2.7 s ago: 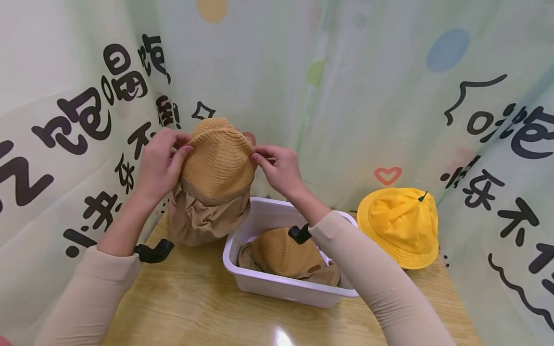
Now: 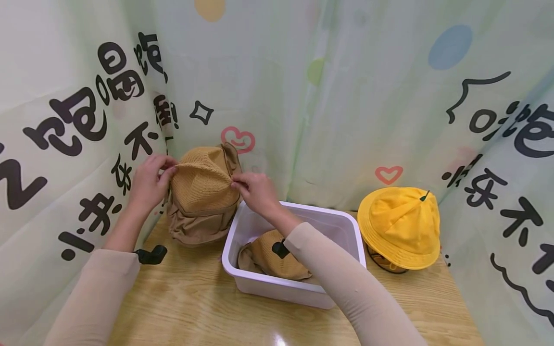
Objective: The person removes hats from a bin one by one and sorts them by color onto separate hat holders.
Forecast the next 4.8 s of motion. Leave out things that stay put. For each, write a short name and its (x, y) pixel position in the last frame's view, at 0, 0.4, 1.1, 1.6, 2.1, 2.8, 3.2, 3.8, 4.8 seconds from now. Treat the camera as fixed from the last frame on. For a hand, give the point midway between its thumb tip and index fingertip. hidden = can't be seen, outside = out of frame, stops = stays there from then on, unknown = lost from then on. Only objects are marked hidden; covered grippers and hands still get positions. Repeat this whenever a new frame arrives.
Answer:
tan knit hat with cloth brim: (204, 186) (209, 189) (211, 190) (209, 191) (209, 192) (211, 193) (213, 194) (210, 191) (207, 191)
left hand: (187, 167) (210, 165) (229, 166) (226, 165) (224, 167) (228, 169) (231, 172) (225, 173) (219, 171)
right hand: (239, 182) (237, 180) (236, 180) (229, 180) (227, 181) (231, 181) (234, 184) (224, 181) (220, 180)

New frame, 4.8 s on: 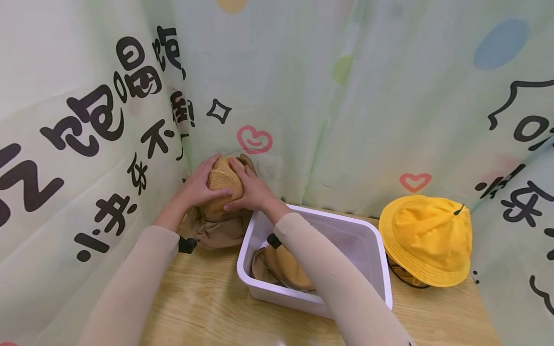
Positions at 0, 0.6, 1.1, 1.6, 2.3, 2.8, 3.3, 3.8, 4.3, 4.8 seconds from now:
left hand: (235, 172) (233, 173) (237, 176) (234, 178) (234, 181) (235, 182) (236, 176) (266, 183) (300, 210) (318, 240)
right hand: (236, 181) (238, 181) (236, 181) (236, 181) (234, 184) (238, 185) (273, 183) (303, 194) (335, 218) (355, 250)

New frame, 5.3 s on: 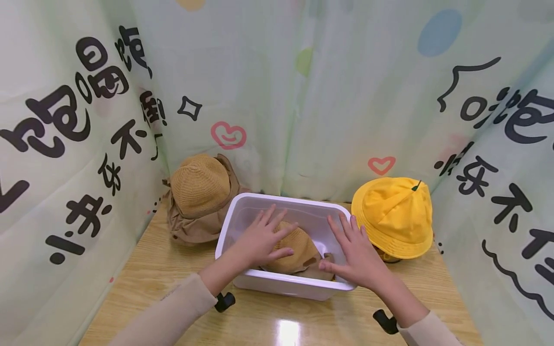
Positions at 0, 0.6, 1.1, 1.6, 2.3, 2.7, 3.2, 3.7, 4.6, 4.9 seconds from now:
tan knit hat with cloth brim: (289, 253) (289, 253) (287, 251) (286, 250) (286, 249) (286, 249) (286, 243) (289, 244) (292, 239) (293, 234)
left hand: (302, 236) (304, 244) (299, 249) (289, 254) (288, 255) (290, 258) (289, 242) (281, 231) (281, 223) (283, 219)

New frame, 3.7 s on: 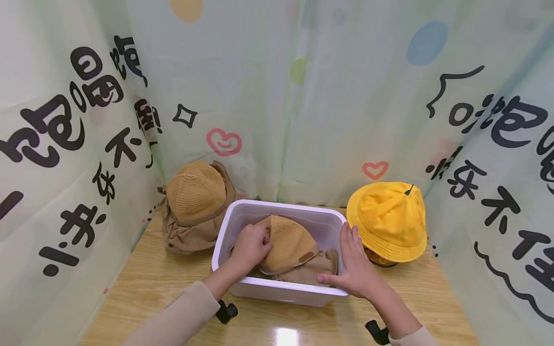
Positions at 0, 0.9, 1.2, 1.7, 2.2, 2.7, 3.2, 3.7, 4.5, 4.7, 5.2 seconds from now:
tan knit hat with cloth brim: (286, 249) (290, 244) (290, 238) (291, 233) (278, 224) (260, 222) (241, 212) (221, 204) (203, 189) stops
left hand: (278, 236) (278, 228) (280, 225) (282, 216) (269, 204) (247, 194) (223, 183) (200, 175) (177, 161) stops

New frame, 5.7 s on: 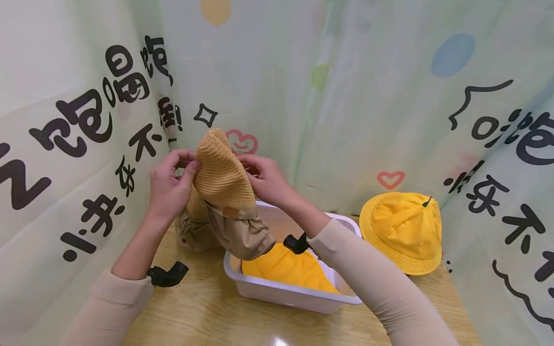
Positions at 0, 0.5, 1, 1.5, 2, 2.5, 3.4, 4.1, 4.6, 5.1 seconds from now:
tan knit hat with cloth brim: (228, 190) (225, 198) (224, 199) (208, 192) (201, 189) (198, 184) (204, 183) (207, 187) stops
left hand: (207, 161) (210, 164) (211, 165) (195, 157) (181, 152) (176, 149) (183, 149) (188, 156) stops
right hand: (241, 166) (230, 169) (230, 172) (240, 161) (243, 160) (242, 157) (246, 157) (246, 163) stops

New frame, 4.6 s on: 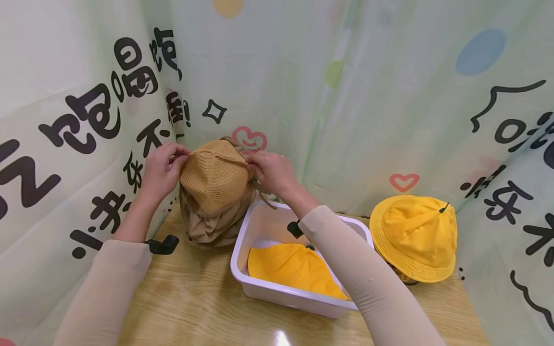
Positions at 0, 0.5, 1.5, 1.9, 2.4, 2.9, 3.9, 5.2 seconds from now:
left hand: (197, 155) (198, 156) (198, 151) (207, 149) (212, 156) (230, 168) (230, 180) (228, 185)
right hand: (255, 165) (254, 166) (253, 156) (258, 159) (250, 163) (233, 160) (231, 172) (228, 178)

